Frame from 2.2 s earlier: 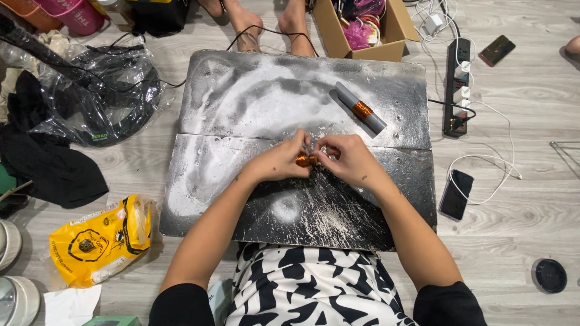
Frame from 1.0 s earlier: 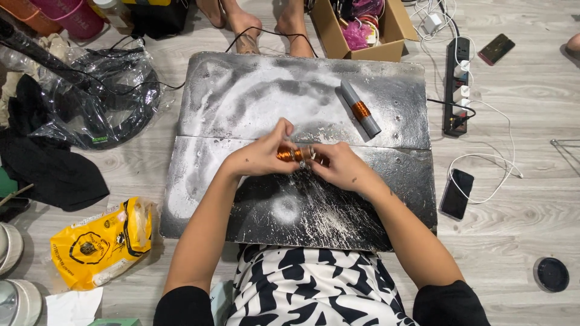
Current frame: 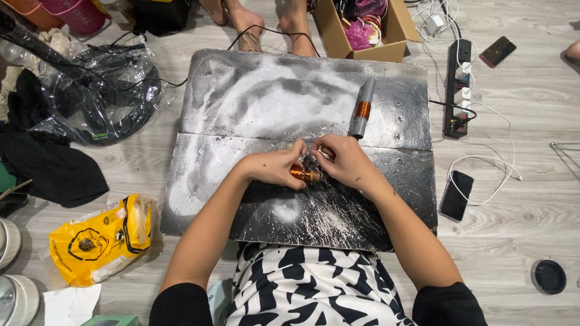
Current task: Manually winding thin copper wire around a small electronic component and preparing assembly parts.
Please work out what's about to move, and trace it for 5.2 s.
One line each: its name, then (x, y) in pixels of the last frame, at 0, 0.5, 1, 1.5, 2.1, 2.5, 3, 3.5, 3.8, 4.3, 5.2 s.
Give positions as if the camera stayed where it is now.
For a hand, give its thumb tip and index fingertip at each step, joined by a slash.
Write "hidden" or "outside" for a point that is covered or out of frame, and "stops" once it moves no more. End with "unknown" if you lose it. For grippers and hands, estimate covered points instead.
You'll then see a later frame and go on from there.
small copper-wound coil component: (304, 173) (297, 142) (303, 161) (298, 154) (289, 127) (284, 121) (281, 119) (281, 120) (278, 119) (280, 120) (297, 150)
left hand: (302, 186)/(303, 158) (300, 154)/(292, 131) (302, 172)/(302, 146) (300, 165)/(301, 143) (297, 134)/(295, 142) (292, 123)/(289, 135) (288, 122)/(286, 133) (284, 124)/(287, 131) (283, 124)/(286, 129) (290, 125)/(292, 131) (303, 161)/(304, 144)
right hand: (316, 153)/(314, 150) (315, 159)/(310, 156) (320, 151)/(315, 146) (315, 154)/(313, 151) (318, 147)/(312, 143) (320, 141)/(318, 139) (318, 139)/(321, 138) (319, 139)/(318, 138) (320, 139)/(319, 138) (311, 139)/(309, 132) (317, 145)/(313, 144)

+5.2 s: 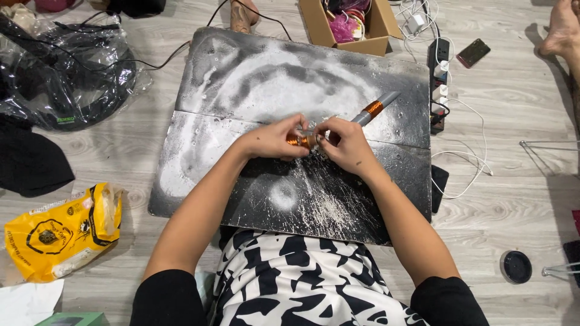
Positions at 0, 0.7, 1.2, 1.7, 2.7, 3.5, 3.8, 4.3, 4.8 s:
small copper-wound coil component: (301, 140) (307, 128) (309, 111) (314, 113) (313, 116) (321, 120) (334, 142) (313, 121) (309, 115)
left hand: (307, 151)/(307, 134) (312, 128)/(310, 140) (306, 110)/(311, 119) (314, 114)/(315, 114) (318, 116)/(322, 122) (323, 125)/(319, 113) (327, 140)/(332, 126) (318, 125)/(322, 115) (317, 117)/(324, 113)
right hand: (321, 136)/(317, 134) (318, 133)/(317, 132) (328, 123)/(326, 123) (324, 124)/(323, 119) (325, 125)/(324, 122) (328, 130)/(326, 130) (333, 139)/(325, 142) (330, 135)/(324, 128) (327, 128)/(323, 125)

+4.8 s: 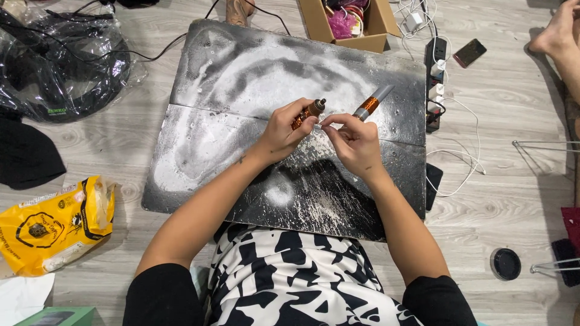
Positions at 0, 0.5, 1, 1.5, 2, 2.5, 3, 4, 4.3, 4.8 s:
small copper-wound coil component: (308, 112) (301, 106) (310, 114) (313, 116) (309, 113) (319, 129) (320, 127) (317, 123) (319, 124) (315, 118)
left hand: (316, 115)/(322, 111) (308, 107)/(314, 103) (315, 116)/(319, 108) (318, 119)/(321, 110) (314, 117)/(315, 105) (320, 130)/(322, 117) (319, 131)/(322, 116) (319, 129)/(322, 116) (319, 128)/(322, 115) (321, 121)/(327, 113)
right hand: (326, 126)/(322, 123) (329, 128)/(323, 127) (320, 128)/(331, 129) (323, 128)/(333, 126) (331, 123)/(339, 113) (324, 139)/(330, 121) (324, 138)/(329, 114) (327, 135)/(333, 112) (323, 134)/(332, 111) (327, 130)/(339, 110)

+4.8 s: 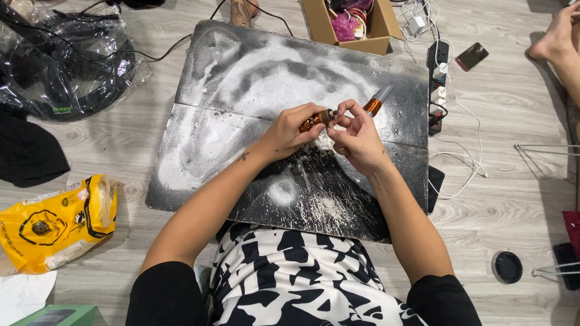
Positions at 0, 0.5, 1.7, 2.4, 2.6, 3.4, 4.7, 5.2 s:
left hand: (323, 122)/(329, 115) (325, 126)/(329, 117) (324, 126)/(327, 119) (320, 118)/(326, 115) (320, 116)/(325, 116) (319, 118)/(323, 121) (312, 124)/(315, 134) (313, 122)/(314, 135)
right hand: (329, 131)/(341, 112) (329, 132)/(337, 110) (327, 134)/(333, 110) (329, 133)/(335, 104) (327, 129)/(338, 111) (329, 129)/(321, 117) (324, 129)/(313, 115) (320, 133)/(307, 113)

